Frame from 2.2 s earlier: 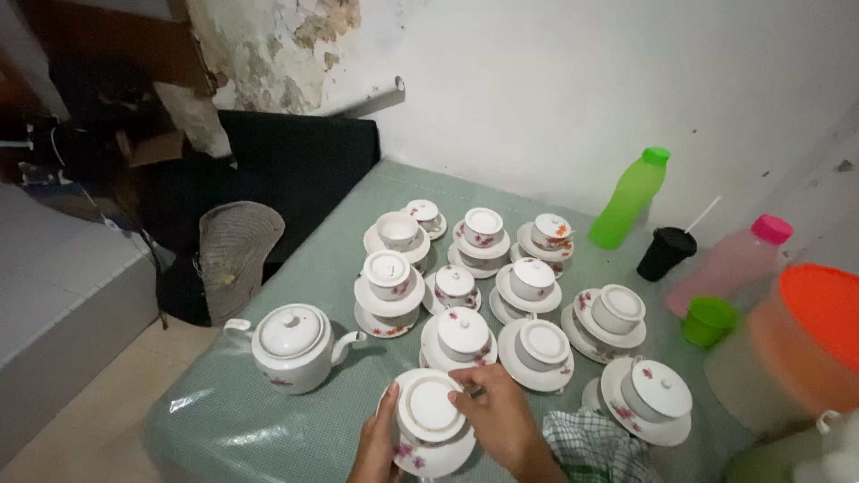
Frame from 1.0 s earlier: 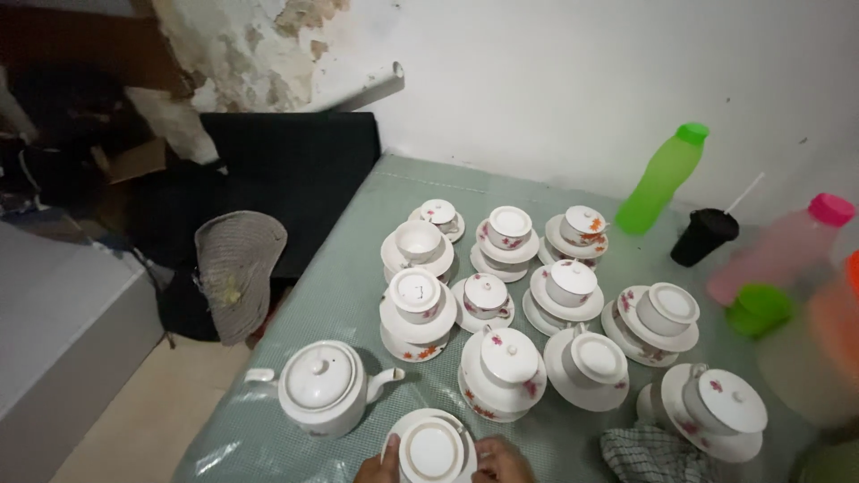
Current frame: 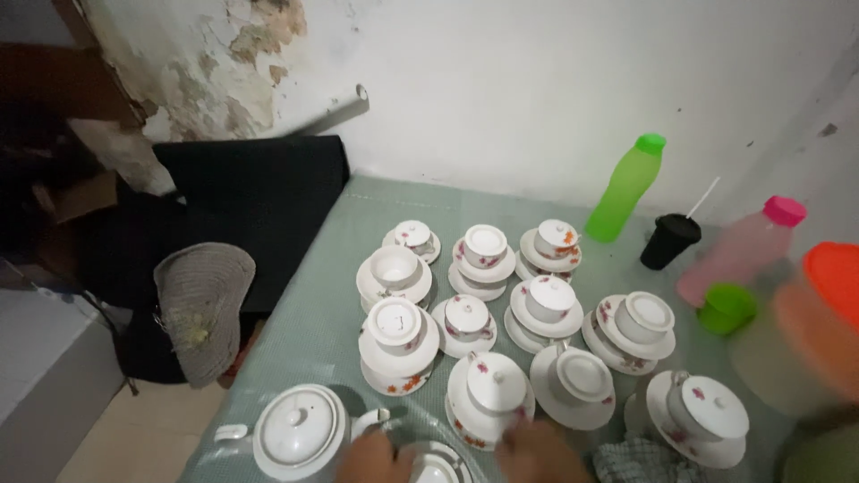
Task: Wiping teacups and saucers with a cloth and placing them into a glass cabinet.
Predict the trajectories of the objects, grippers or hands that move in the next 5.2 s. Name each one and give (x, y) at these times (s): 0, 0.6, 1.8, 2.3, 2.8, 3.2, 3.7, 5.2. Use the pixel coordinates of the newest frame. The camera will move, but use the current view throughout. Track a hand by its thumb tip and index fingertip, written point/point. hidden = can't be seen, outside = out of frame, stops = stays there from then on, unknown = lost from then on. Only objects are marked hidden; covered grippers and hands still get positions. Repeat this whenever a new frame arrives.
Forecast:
white floral cup lid: (495, 382) (492, 384) (582, 467) outside (582, 482) (594, 469) (565, 439) (563, 482)
green and white checkered cloth: (644, 464) (644, 464) (644, 464) (615, 471) (610, 422) (610, 443) (615, 427) outside
left hand: (414, 451)/(387, 454) (444, 405)/(434, 418) (540, 413)/(573, 418) (528, 436)/(554, 449) (529, 415)/(543, 409) (521, 391)/(564, 400) (500, 390)/(541, 380) (507, 403)/(533, 430)
right hand: (506, 462)/(515, 466) (470, 411)/(500, 358) (596, 454)/(621, 427) outside/(638, 476) (584, 468)/(582, 430) (601, 463)/(601, 434) (567, 475)/(552, 429) (590, 475)/(597, 444)

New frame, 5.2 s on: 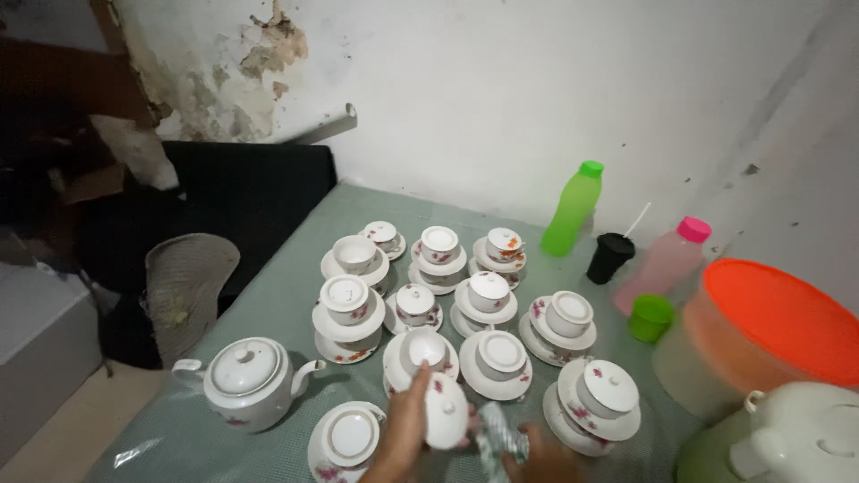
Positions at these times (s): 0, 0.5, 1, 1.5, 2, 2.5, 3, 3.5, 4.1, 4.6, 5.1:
white floral cup lid: (444, 409) (369, 371) (364, 376) (383, 388) (411, 420) (441, 446) (434, 445) (440, 464) (437, 472) (437, 480) (437, 480)
white floral teacup: (423, 352) (422, 354) (422, 349) (436, 446) (438, 470) outside outside outside hidden hidden hidden
green and white checkered cloth: (498, 440) (509, 476) stops
left hand: (427, 365)/(451, 393) (341, 334)/(368, 352) (340, 337)/(365, 358) (364, 351)/(384, 375) (415, 410)/(418, 412) (439, 439)/(438, 432) (414, 438)/(416, 428) (430, 469)/(416, 473) (425, 475)/(402, 475) (395, 446)/(388, 442) (366, 375)/(367, 378)
right hand: (507, 446)/(518, 422) (424, 383)/(456, 348) (412, 373)/(446, 342) (426, 477)/(449, 423) outside/(453, 429) (466, 448)/(462, 443) (463, 460)/(458, 452) (460, 458)/(460, 448) (454, 442)/(460, 438) (438, 396)/(435, 413) (444, 393)/(447, 406)

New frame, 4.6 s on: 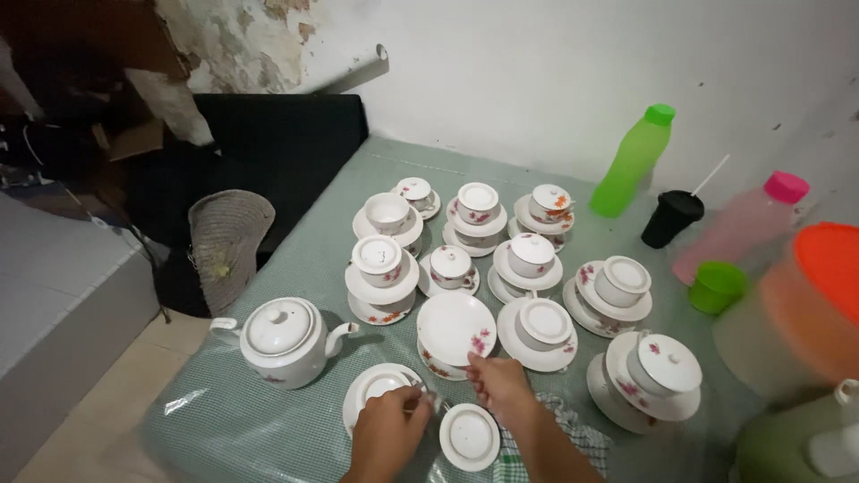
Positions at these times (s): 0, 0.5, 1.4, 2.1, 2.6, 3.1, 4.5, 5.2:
white floral cup lid: (470, 436) (470, 436) (470, 436) (470, 436) (470, 436) (470, 436) (459, 421) (439, 330)
white floral saucer: (455, 329) (446, 326) (484, 359) (551, 378) (551, 391) (536, 387) (410, 367) (374, 391)
green and white checkered cloth: (561, 437) (561, 437) (561, 406) (538, 394) (615, 373) (581, 386) (579, 465) (579, 465)
left hand: (429, 400)/(421, 396) (400, 330)/(400, 333) (428, 324)/(454, 337) (484, 329)/(508, 351) (487, 328)/(508, 349) (497, 339)/(506, 367) (357, 341)/(386, 342) (311, 353)/(364, 345)
right hand: (472, 354)/(468, 370) (479, 352)/(481, 364) (560, 420)/(564, 384) (533, 439)/(508, 411) (617, 412)/(590, 366) (572, 411)/(561, 369) (454, 470)/(474, 381) (436, 413)/(445, 299)

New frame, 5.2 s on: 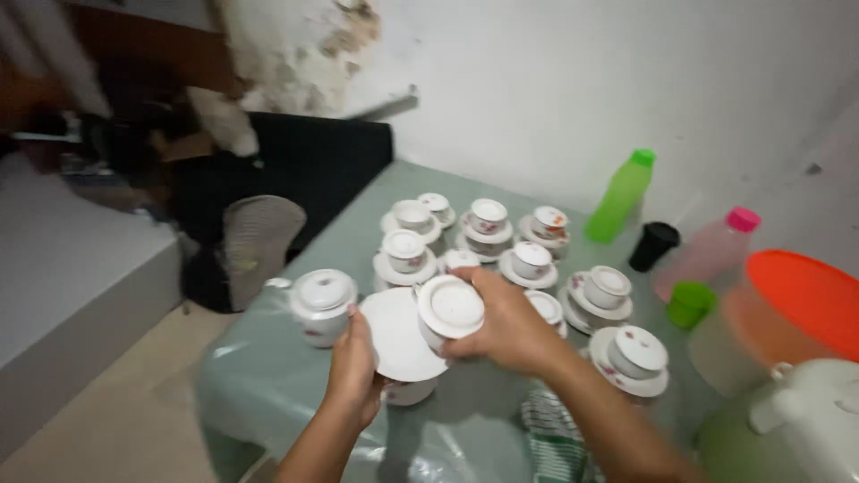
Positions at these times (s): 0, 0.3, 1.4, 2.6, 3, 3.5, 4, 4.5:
white floral cup lid: (451, 305) (331, 297) hidden hidden hidden hidden hidden hidden
white floral teacup: (443, 333) (325, 332) hidden hidden hidden hidden hidden hidden
white floral saucer: (401, 335) (331, 357) hidden hidden hidden hidden hidden hidden
left hand: (351, 310)/(389, 314) (247, 318)/(310, 317) unknown
right hand: (448, 351)/(460, 274) (341, 365)/(329, 263) unknown

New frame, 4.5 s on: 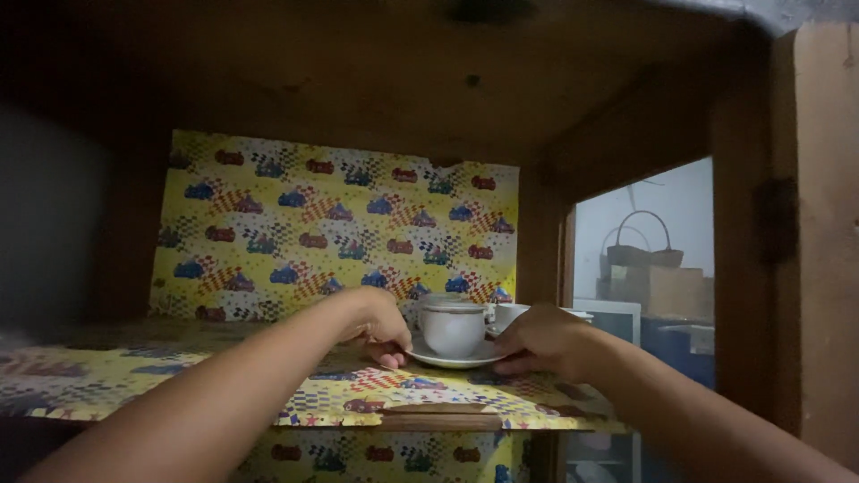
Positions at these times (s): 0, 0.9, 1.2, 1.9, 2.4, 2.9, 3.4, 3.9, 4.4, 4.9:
white floral cup lid: (454, 306) (460, 319) (460, 319) (460, 319) (460, 319) (454, 306) (447, 293) (443, 289) hidden hidden
white floral teacup: (452, 331) (460, 346) (460, 346) (460, 346) (460, 346) (462, 325) (463, 305) (460, 300) hidden hidden
white floral saucer: (455, 357) (461, 374) (461, 374) (461, 374) (461, 374) (478, 341) (482, 341) (478, 337) hidden hidden
left hand: (410, 348)/(404, 356) (399, 342)/(387, 353) (415, 305)/(414, 299) (418, 291)/(429, 270) (433, 295)/(428, 266) (440, 347)/(450, 342) (443, 343)/(451, 343) (442, 339)/(448, 340) (458, 344)/(456, 335) (527, 314)/(509, 311)
right hand: (496, 343)/(497, 350) (512, 332)/(528, 337) (501, 300)/(485, 291) (490, 288)/(469, 280) (528, 305)/(533, 300) (555, 349)/(538, 338) (552, 353)/(544, 341) (544, 345)/(536, 341) (535, 352)/(536, 337) (595, 330)/(603, 323)

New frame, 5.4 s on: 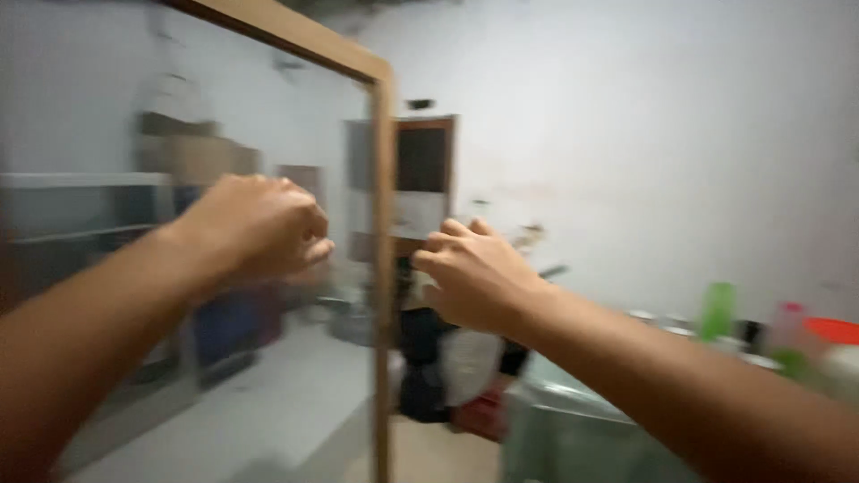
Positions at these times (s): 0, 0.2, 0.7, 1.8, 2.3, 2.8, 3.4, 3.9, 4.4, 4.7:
floral teacup set with lid and saucer: hidden (630, 378) (630, 378) (630, 378) (635, 378) (626, 346) (558, 325) (467, 345) (272, 354) outside
left hand: (324, 251)/(303, 247) (479, 275)/(457, 273) (623, 285)/(621, 275) (627, 368)/(600, 373) (631, 366)/(615, 382) (623, 334)/(601, 348) (560, 311)/(530, 333) (489, 320)/(444, 356) (284, 303)/(207, 410) outside
right hand: (430, 288)/(423, 270) (599, 302)/(589, 282) (763, 310)/(753, 297) (654, 363)/(659, 381) (647, 364)/(653, 382) (640, 332)/(643, 350) (577, 309)/(579, 329) (481, 313)/(474, 344) (306, 286)/(299, 344) outside

